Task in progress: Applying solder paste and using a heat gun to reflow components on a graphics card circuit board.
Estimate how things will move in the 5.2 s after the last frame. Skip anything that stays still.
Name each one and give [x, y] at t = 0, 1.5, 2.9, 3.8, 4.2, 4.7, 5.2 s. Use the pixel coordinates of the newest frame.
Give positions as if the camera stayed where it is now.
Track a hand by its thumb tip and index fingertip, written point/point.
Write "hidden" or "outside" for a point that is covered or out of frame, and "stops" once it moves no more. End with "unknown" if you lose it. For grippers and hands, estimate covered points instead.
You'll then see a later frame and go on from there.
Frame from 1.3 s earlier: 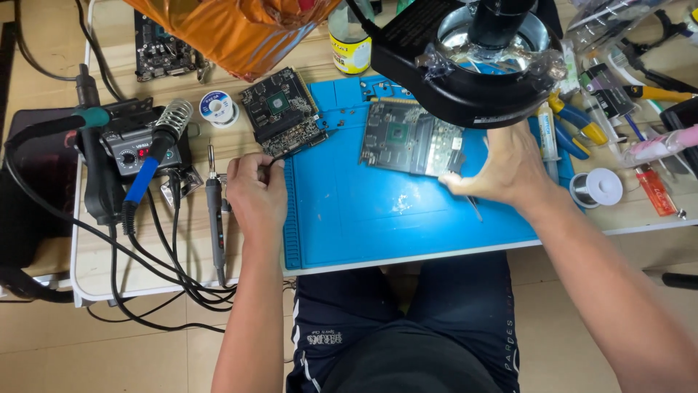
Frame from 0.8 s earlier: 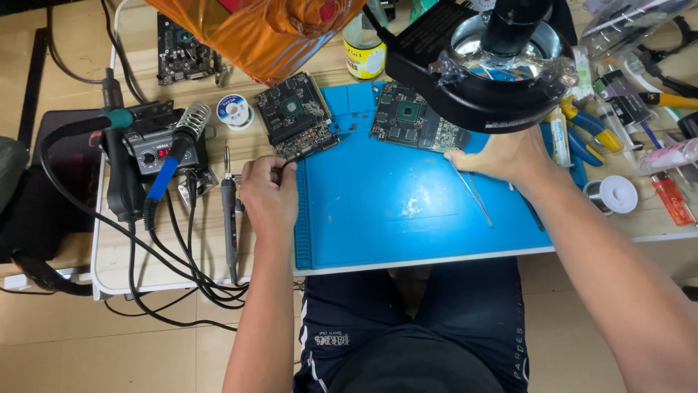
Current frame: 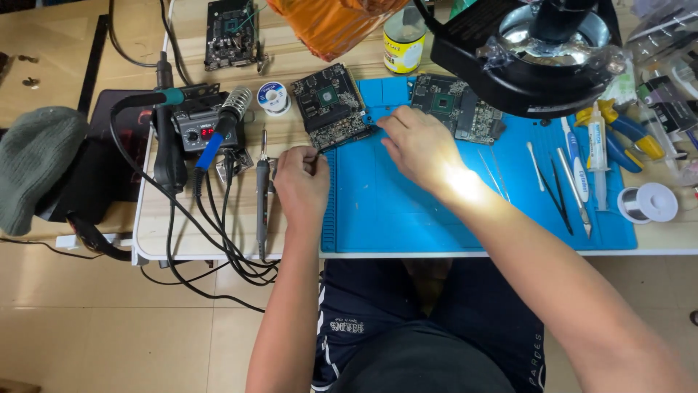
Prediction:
graphics card with gold edge connector: [333, 106] [333, 106] [417, 176] [418, 187] [436, 195] [438, 193] [441, 193]
left hand: [319, 160]/[313, 154] [370, 218]/[369, 213] [346, 191]/[357, 167] [355, 196]/[361, 187] [385, 222]/[384, 213] [401, 220]/[385, 212] [405, 221]/[384, 216]
right hand: [385, 140]/[384, 125] [501, 185]/[514, 181] [478, 183]/[477, 184] [478, 175]/[479, 178] [502, 183]/[505, 167] [518, 187]/[523, 170] [483, 230]/[490, 217]

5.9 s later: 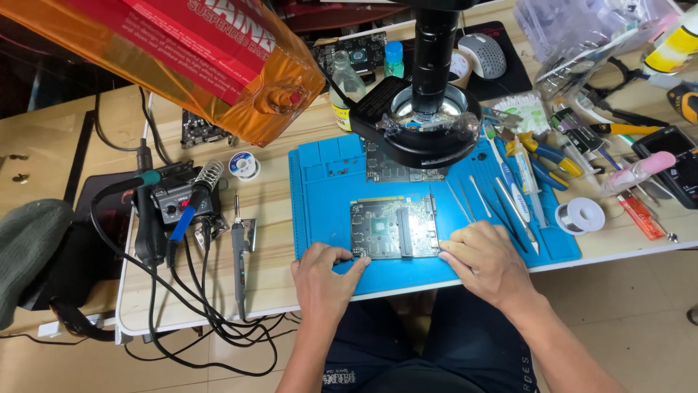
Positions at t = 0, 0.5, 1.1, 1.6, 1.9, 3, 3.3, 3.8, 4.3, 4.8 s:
solder paste syringe: [528, 178] [528, 178] [528, 178] [528, 178] [528, 178] [464, 285] [457, 295] [448, 297] [443, 268] [442, 263]
left hand: [367, 262]/[351, 259] [368, 260]/[351, 260] [368, 260]/[352, 259] [367, 258]/[351, 258] [366, 256]/[352, 257] [358, 251]/[357, 243] [358, 251]/[357, 248] [451, 290]/[443, 307] [438, 270]/[438, 291] [439, 264]/[439, 286]
right hand: [445, 254]/[441, 251] [445, 251]/[441, 251] [445, 248]/[442, 247] [447, 243]/[442, 240] [504, 218]/[506, 208] [483, 309]/[476, 305] [473, 323]/[469, 317] [491, 352]/[452, 307] [473, 320]/[448, 272] [472, 315]/[449, 269]

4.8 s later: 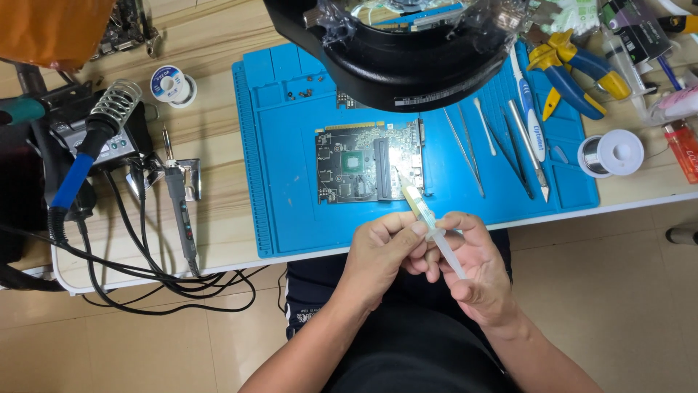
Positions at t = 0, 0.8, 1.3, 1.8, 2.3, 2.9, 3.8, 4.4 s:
solder paste syringe: [430, 225] [429, 224] [427, 228] [423, 227] [425, 232] [429, 226] [512, 124] [513, 125]
left hand: [427, 222]/[424, 250] [427, 222]/[424, 252] [427, 225]/[428, 243] [419, 224]/[422, 245] [420, 229]/[435, 239] [423, 223]/[436, 233] outside [75, 177]/[61, 211]
right hand: [462, 294]/[439, 226] [464, 291]/[439, 226] [454, 304]/[437, 226] [435, 300]/[428, 227] [443, 305]/[430, 237] [456, 298]/[436, 226] [493, 195]/[515, 136] [490, 219]/[525, 161]

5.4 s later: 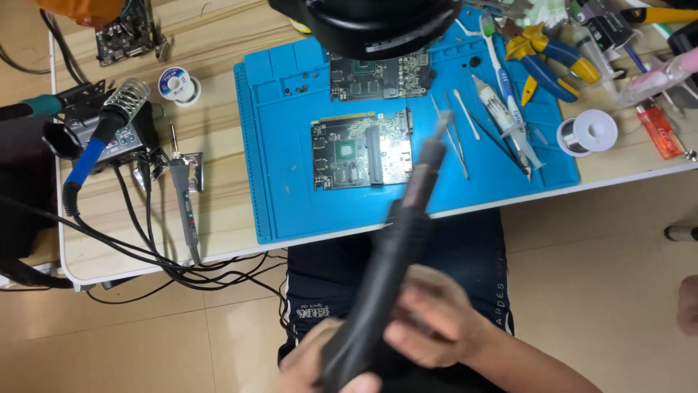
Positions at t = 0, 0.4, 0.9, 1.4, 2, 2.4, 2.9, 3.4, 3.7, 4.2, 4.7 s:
black hot air gun: [390, 267] [571, 274] [656, 291] [648, 258] [540, 129] [515, 122] [531, 116] [516, 122] [504, 122] [505, 126] [501, 123]
silver metal tweezers: [453, 138] [453, 138] [439, 112] [411, 122] [266, 181] [276, 182] [358, 139] [360, 138] [363, 143] [360, 137] [361, 130]
left hand: [374, 380]/[364, 325] [483, 311]/[475, 300] [474, 158]/[467, 172] [418, 119]/[431, 116] [255, 180]/[251, 167] [283, 185]/[280, 178] [365, 150]/[360, 125] [366, 145]/[365, 132] [369, 152]/[367, 138] [364, 145]/[367, 142] [365, 136]/[363, 141]
right hand: [395, 330]/[411, 292] [518, 291]/[547, 307] [611, 325]/[682, 340] [640, 309]/outside [483, 149]/[477, 115] [459, 145]/[456, 111] [476, 139]/[471, 107] [475, 141]/[468, 111] [473, 142]/[462, 117] [473, 147]/[459, 122] [472, 143]/[458, 116]

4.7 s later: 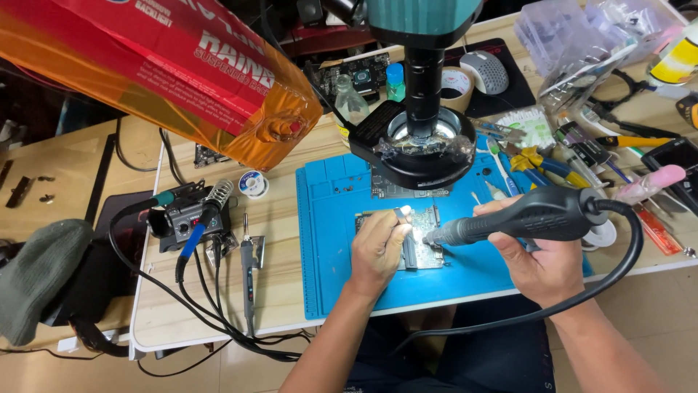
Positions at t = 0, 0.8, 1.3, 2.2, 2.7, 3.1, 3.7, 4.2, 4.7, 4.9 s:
silver metal tweezers: [404, 221] [377, 218] [388, 217] stops
left hand: [406, 225]/[404, 228] [375, 221]/[376, 213] [392, 223]/[387, 204] [392, 221]/[390, 207] stops
right hand: [495, 234]/[481, 214] [493, 222]/[501, 195] [484, 229]/[479, 207] [484, 230]/[481, 208] [488, 234]/[488, 210] [494, 230]/[489, 208] stops

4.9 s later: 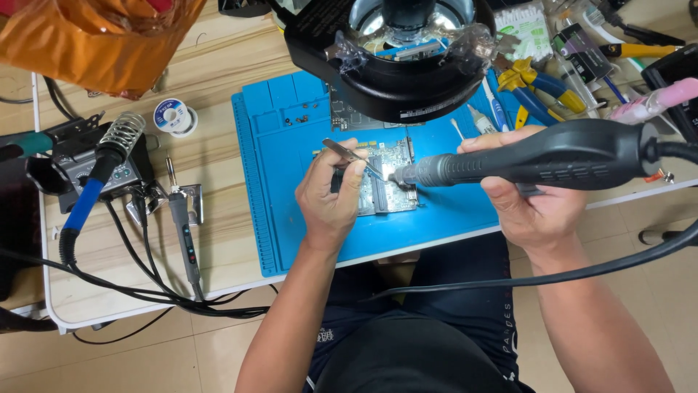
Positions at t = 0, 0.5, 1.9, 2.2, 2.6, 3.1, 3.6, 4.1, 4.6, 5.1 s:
black hot air gun: [525, 160] [525, 161] [522, 161] [522, 159] [519, 161] [508, 166] [507, 164] [509, 165] stops
silver metal tweezers: [352, 158] [354, 158] [357, 158] [358, 158] [359, 159] [362, 163] stops
left hand: [360, 163]/[357, 150] [360, 162]/[359, 150] [361, 163]/[360, 148] [363, 164]/[360, 148] [364, 164]/[359, 145] [364, 165]/[361, 160] [365, 173]/[367, 158] stops
right hand: [487, 177]/[486, 146] [487, 179]/[486, 149] [482, 182]/[479, 151] [484, 181]/[475, 150] [480, 182]/[478, 150] [477, 186]/[466, 158] [477, 185]/[468, 158] [482, 183]/[470, 156] stops

